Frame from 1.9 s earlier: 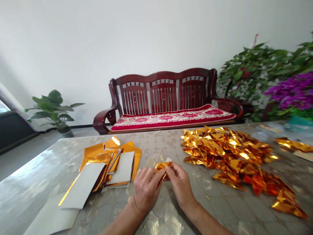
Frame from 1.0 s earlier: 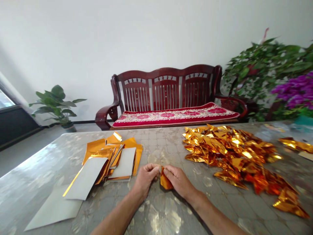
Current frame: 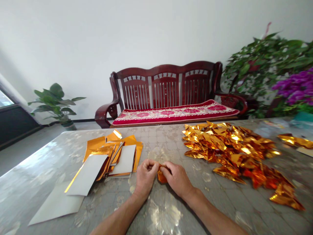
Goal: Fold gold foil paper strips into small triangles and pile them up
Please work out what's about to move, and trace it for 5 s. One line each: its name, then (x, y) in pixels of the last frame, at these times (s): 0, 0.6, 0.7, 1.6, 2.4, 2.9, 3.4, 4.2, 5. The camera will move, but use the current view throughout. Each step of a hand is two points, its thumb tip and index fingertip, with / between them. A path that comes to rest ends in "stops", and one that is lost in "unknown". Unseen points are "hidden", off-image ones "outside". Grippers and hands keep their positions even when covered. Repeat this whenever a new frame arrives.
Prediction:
folded gold foil piece: (161, 174) (160, 164) (160, 163) (164, 167) stops
left hand: (158, 164)/(158, 167) (154, 159)/(152, 163) (153, 158)/(152, 163) (159, 166)/(154, 168) (158, 164)/(152, 166) (159, 164)/(154, 162) (158, 160)/(160, 161) (159, 164)/(162, 165) (159, 165)/(161, 168)
right hand: (162, 167)/(161, 172) (167, 163)/(166, 162) (168, 162)/(167, 161) (172, 161)/(169, 159) (171, 160)/(170, 161) (172, 161)/(173, 164) (173, 161)/(168, 161) (175, 161)/(170, 164) (172, 165)/(168, 168)

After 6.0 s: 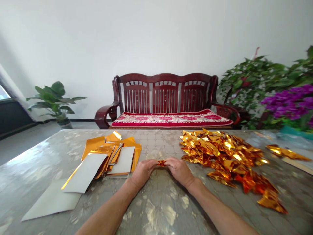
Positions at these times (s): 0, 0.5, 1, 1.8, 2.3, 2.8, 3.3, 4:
folded gold foil piece: (161, 163) (162, 162) (161, 160) (164, 159) stops
left hand: (157, 166)/(162, 164) (159, 163)/(162, 164) (157, 159)/(157, 155) (164, 154)/(158, 154) (165, 154)/(159, 155) (165, 154)/(159, 153) (164, 154)/(162, 156) (165, 152)/(161, 157)
right hand: (167, 164)/(162, 166) (167, 163)/(163, 165) (168, 159)/(167, 156) (167, 156)/(166, 154) (167, 155)/(167, 155) (168, 154)/(168, 154) (168, 155)/(168, 155) (166, 153)/(166, 157)

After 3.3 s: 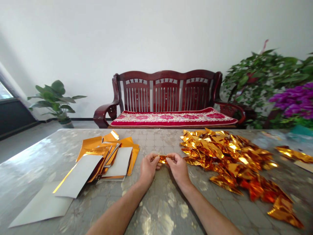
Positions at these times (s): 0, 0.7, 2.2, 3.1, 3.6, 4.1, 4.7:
left hand: (162, 156)/(160, 158) (163, 154)/(160, 159) (155, 149)/(161, 157) (164, 156)/(162, 160) (163, 154)/(161, 160) (163, 157)/(162, 161) (160, 158)/(162, 164)
right hand: (166, 157)/(166, 157) (165, 155)/(165, 159) (173, 151)/(167, 157) (165, 156)/(166, 159) (166, 156)/(166, 161) (165, 158)/(166, 161) (165, 159)/(165, 165)

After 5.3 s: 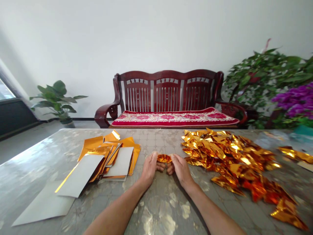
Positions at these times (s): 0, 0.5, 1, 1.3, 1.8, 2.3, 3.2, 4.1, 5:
folded gold foil piece: (164, 159) (165, 157) (164, 159) (162, 157) (168, 153) (178, 146) (206, 142) hidden hidden
left hand: (159, 152)/(163, 158) (159, 153)/(161, 154) (160, 155)/(160, 155) (157, 154)/(158, 153) (157, 152)/(156, 149) (159, 157)/(161, 154) (160, 158)/(162, 155) (157, 156)/(158, 152) (123, 153)/(123, 151)
right hand: (171, 153)/(167, 159) (176, 151)/(167, 155) (172, 154)/(168, 153) (169, 159)/(169, 154) (177, 155)/(174, 150) (186, 150)/(185, 145) (216, 145)/(216, 140) (201, 147)/(197, 143) (178, 160)/(173, 159)

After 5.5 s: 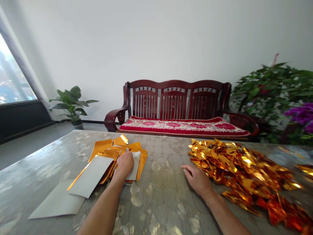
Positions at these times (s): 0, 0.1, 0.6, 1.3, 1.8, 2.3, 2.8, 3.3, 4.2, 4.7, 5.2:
gold foil sheet with white back: (131, 166) (131, 167) (167, 186) (174, 166) stops
left hand: (129, 156)/(130, 158) (130, 155)/(130, 158) (171, 174)/(172, 176) (166, 172)/(169, 170) (167, 172)/(166, 177) (166, 170)/(163, 176) (164, 171)/(161, 176) (163, 171)/(159, 174) (165, 171)/(159, 173) (170, 179)/(172, 180) (165, 184)/(167, 179)
right hand: (186, 169)/(181, 168) (186, 169)/(181, 168) (179, 175)/(174, 167) (182, 172)/(180, 175) (179, 174)/(179, 177) (182, 174)/(183, 178) (183, 175)/(184, 179) (183, 175)/(184, 179) (182, 175)/(183, 178) (180, 175)/(179, 175) (180, 178)/(179, 183)

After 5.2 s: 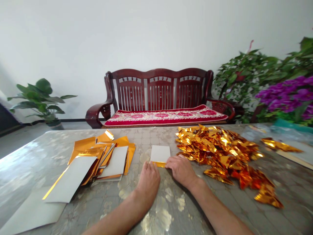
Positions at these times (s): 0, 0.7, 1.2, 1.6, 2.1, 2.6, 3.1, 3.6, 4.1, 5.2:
gold foil sheet with white back: (160, 156) (155, 161) (155, 180) (154, 182) (158, 169) (162, 147) (161, 155) stops
left hand: (153, 173)/(155, 168) (161, 178)/(164, 180) (159, 165)/(159, 158) (157, 167)/(154, 167) (154, 154)/(148, 145) (156, 157)/(161, 153) (155, 163)/(157, 167) (154, 159)/(152, 165) (153, 160)/(150, 165) (154, 161)/(150, 161)
right hand: (167, 165)/(167, 169) (167, 161)/(167, 158) (162, 165)/(163, 159) (162, 171)/(163, 164) (165, 160)/(167, 163) (174, 155)/(170, 154) (167, 162)/(166, 165) (166, 160)/(167, 164) (167, 160)/(167, 163) (167, 161)/(166, 162)

